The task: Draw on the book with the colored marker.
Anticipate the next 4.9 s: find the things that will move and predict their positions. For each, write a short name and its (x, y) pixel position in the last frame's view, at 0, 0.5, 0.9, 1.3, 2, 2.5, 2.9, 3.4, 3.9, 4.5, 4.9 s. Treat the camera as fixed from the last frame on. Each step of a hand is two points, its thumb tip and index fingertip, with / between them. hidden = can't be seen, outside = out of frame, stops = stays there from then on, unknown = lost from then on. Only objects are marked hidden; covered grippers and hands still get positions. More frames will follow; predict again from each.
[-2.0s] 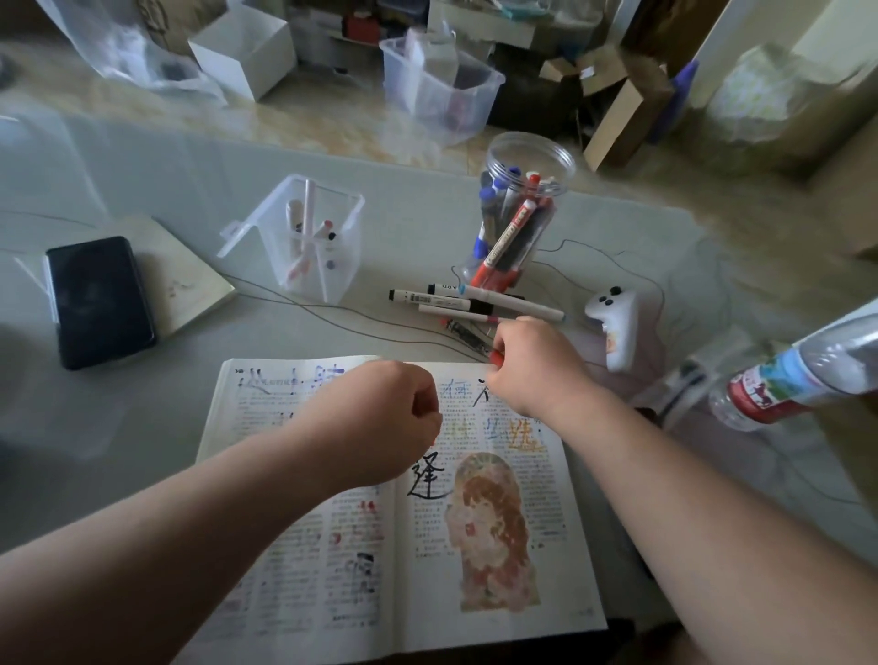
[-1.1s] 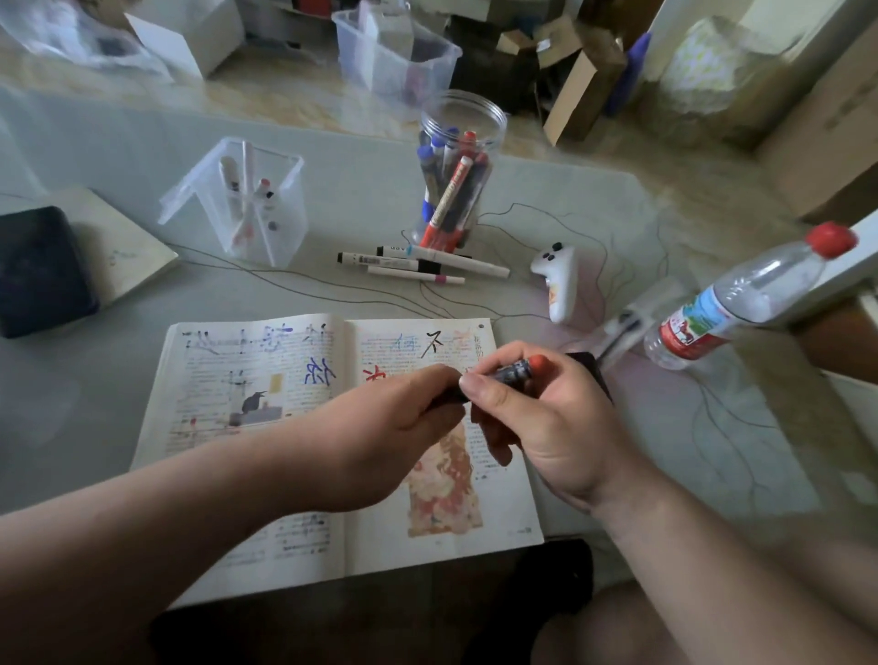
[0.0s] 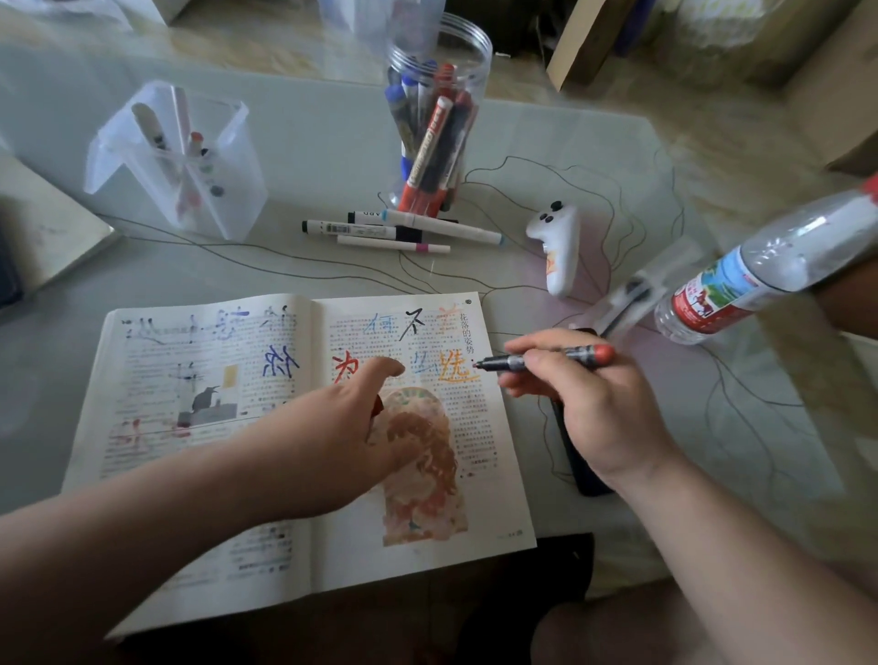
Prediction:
black marker with red ends: (543, 359) (527, 386) (523, 392) (529, 389) (531, 390) (530, 389) (529, 395) (520, 396) (531, 394) (493, 304) (434, 304)
left hand: (430, 440)/(410, 360) (433, 481)/(434, 372) (432, 483)/(436, 374) (430, 485)/(434, 375) (429, 484)/(433, 377) (429, 489)/(433, 381) (429, 488)/(433, 381) (428, 486)/(431, 380) (430, 488)/(431, 377) (394, 380)/(376, 355) (367, 356)/(360, 349)
right hand: (530, 357)/(510, 354) (493, 392)/(501, 395) (488, 397)/(497, 399) (493, 393)/(504, 400) (495, 400)/(509, 405) (492, 399)/(507, 404) (497, 407)/(513, 413) (485, 406)/(497, 407) (501, 408)/(517, 412) (467, 307)/(448, 311) (403, 322)/(404, 319)

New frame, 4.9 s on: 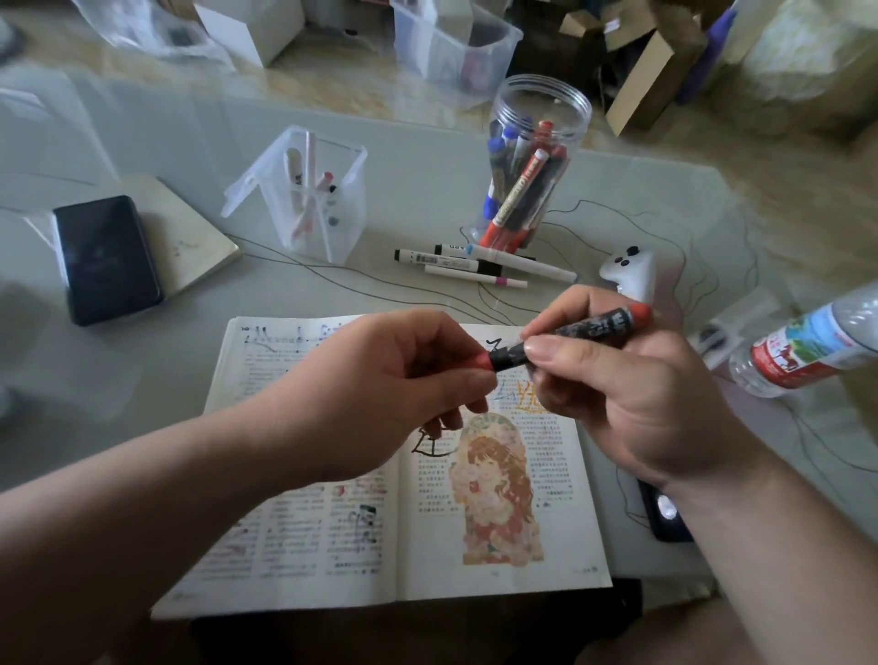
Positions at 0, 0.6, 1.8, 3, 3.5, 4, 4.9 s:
black marker with red ends: (560, 339) (501, 344) hidden hidden hidden hidden hidden
left hand: (495, 380)/(483, 373) (458, 363)/(459, 365) unknown
right hand: (529, 353)/(531, 349) (478, 353)/(476, 354) unknown

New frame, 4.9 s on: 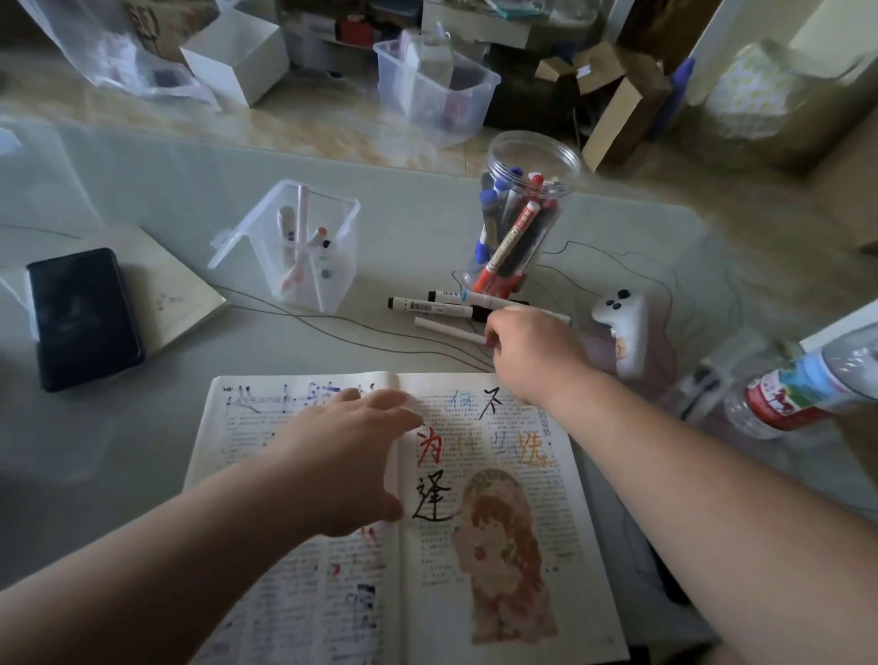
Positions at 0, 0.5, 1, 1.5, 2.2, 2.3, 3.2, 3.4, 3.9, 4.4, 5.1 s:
thin white marker with pink band: (464, 335) (490, 377) (547, 415) (534, 390) (520, 389) (538, 371) (493, 415) (517, 387) (572, 369) (590, 408) (544, 426)
left hand: (422, 503)/(439, 398) (422, 581)/(413, 381) (490, 442)/(475, 397) (494, 450)/(490, 445) (439, 395)/(442, 373) (459, 417)/(459, 399) (449, 399)/(453, 399) (468, 417)/(459, 425) (509, 411)/(453, 466) (448, 507)/(401, 517) (477, 549)/(463, 538)
right hand: (508, 339)/(492, 342) (517, 412)/(524, 414) (497, 442)/(503, 435) (516, 400)/(504, 414) (543, 409)/(525, 390) (551, 391)/(539, 376) (508, 427)/(495, 400) (535, 392)/(531, 391) (556, 358)/(536, 392) (567, 405)/(555, 418) (515, 438)/(524, 445)

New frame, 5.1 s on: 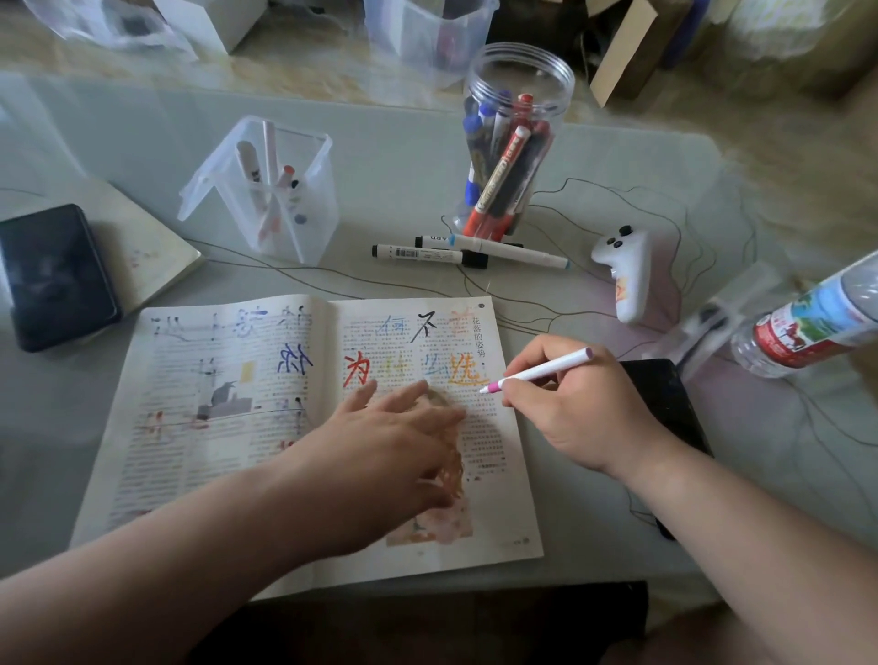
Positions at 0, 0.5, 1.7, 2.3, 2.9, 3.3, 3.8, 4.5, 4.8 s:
thin white marker with pink band: (538, 372) (530, 375) (533, 373) (529, 379) (534, 380) (534, 387) (550, 373) (523, 382) (521, 389)
left hand: (463, 493)/(452, 483) (454, 497)/(426, 499) stops
right hand: (503, 382)/(513, 390) (490, 382)/(506, 393) (489, 387)/(511, 395) (492, 395)/(510, 404) (495, 395)/(516, 404) (495, 402)/(516, 409) (513, 388)/(534, 397) (485, 390)/(492, 395) (483, 395)/(494, 403)

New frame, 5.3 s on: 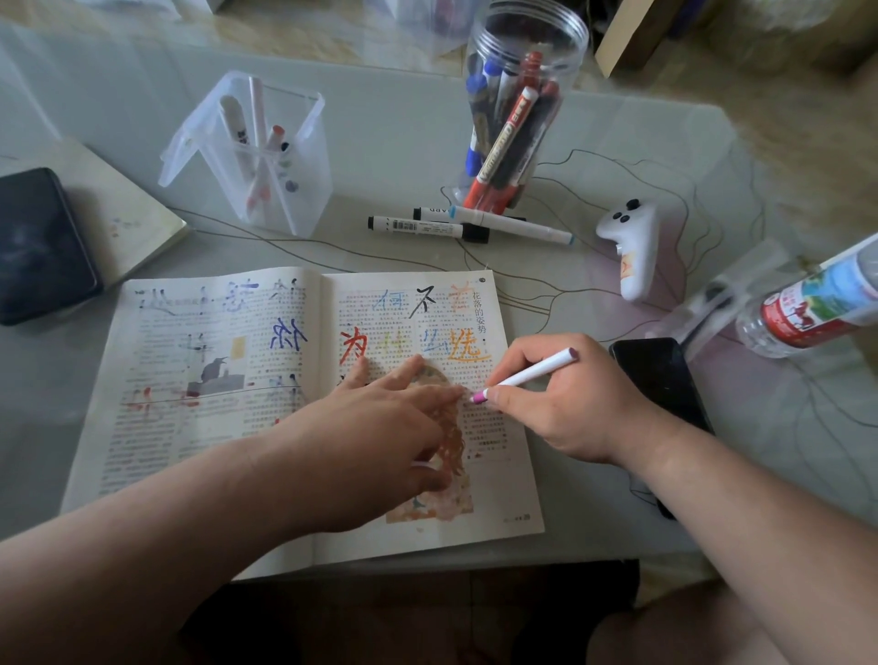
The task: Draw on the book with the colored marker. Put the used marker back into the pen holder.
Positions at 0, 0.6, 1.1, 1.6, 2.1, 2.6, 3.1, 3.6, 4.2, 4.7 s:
thin white marker with pink band: (524, 376) (586, 325) (572, 321) (548, 330) (495, 304) (488, 306) outside hidden hidden hidden
left hand: (458, 480)/(420, 481) (476, 394)/(436, 397) (479, 369)/(456, 374) (472, 356)/(439, 387) (456, 356)/(440, 396) (399, 297)/(418, 334) outside unknown
right hand: (484, 388)/(496, 396) (541, 340)/(547, 349) (530, 331)/(524, 334) (505, 350)/(506, 349) (482, 308)/(477, 320) (484, 292)/(487, 306) outside unknown

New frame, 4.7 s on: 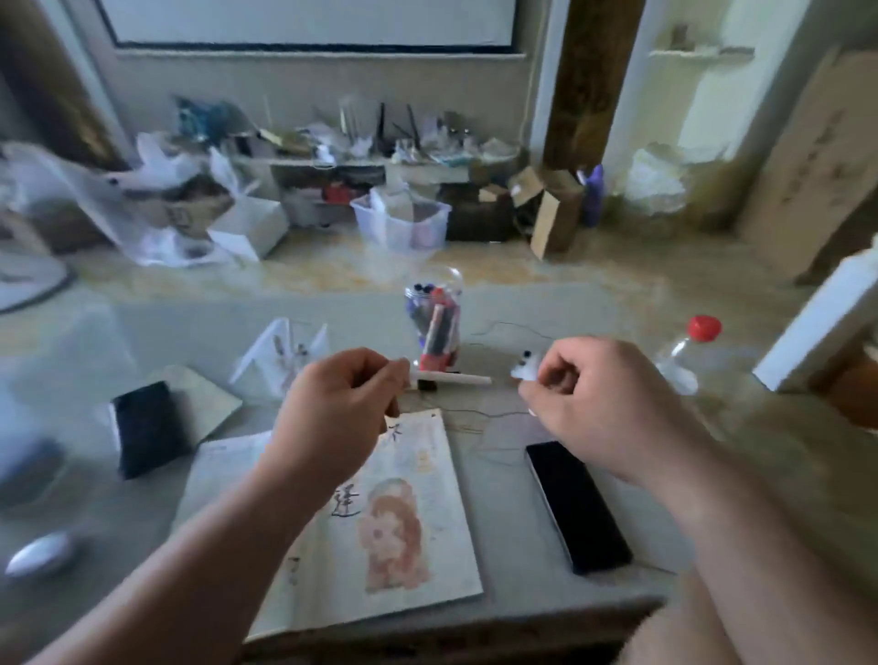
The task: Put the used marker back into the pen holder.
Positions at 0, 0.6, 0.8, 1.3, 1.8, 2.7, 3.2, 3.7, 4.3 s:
clear round plastic pen jar: (435, 322) (417, 322) (415, 297) (360, 371) (373, 390) (322, 415) (260, 405) (244, 368) (275, 383)
bunch of blue, black and red markers: hidden hidden hidden (343, 377) (389, 395) (402, 408) (422, 408) (384, 425) (388, 447)
left hand: (412, 358)/(404, 393) (318, 360)/(313, 385) (322, 373)/(317, 390) (303, 348)/(318, 357) (344, 413)/(326, 323) (263, 416)/(263, 371) (201, 391)/(210, 373) (165, 370)/(183, 340) (212, 379)/(228, 348)
right hand: (527, 388)/(553, 399) (404, 308)/(428, 308) (405, 291)/(439, 299) (410, 340)/(420, 361) (416, 384)/(399, 384) (419, 365)/(416, 382) (445, 372)/(445, 389) (410, 367)/(413, 396) (407, 395)/(420, 396)

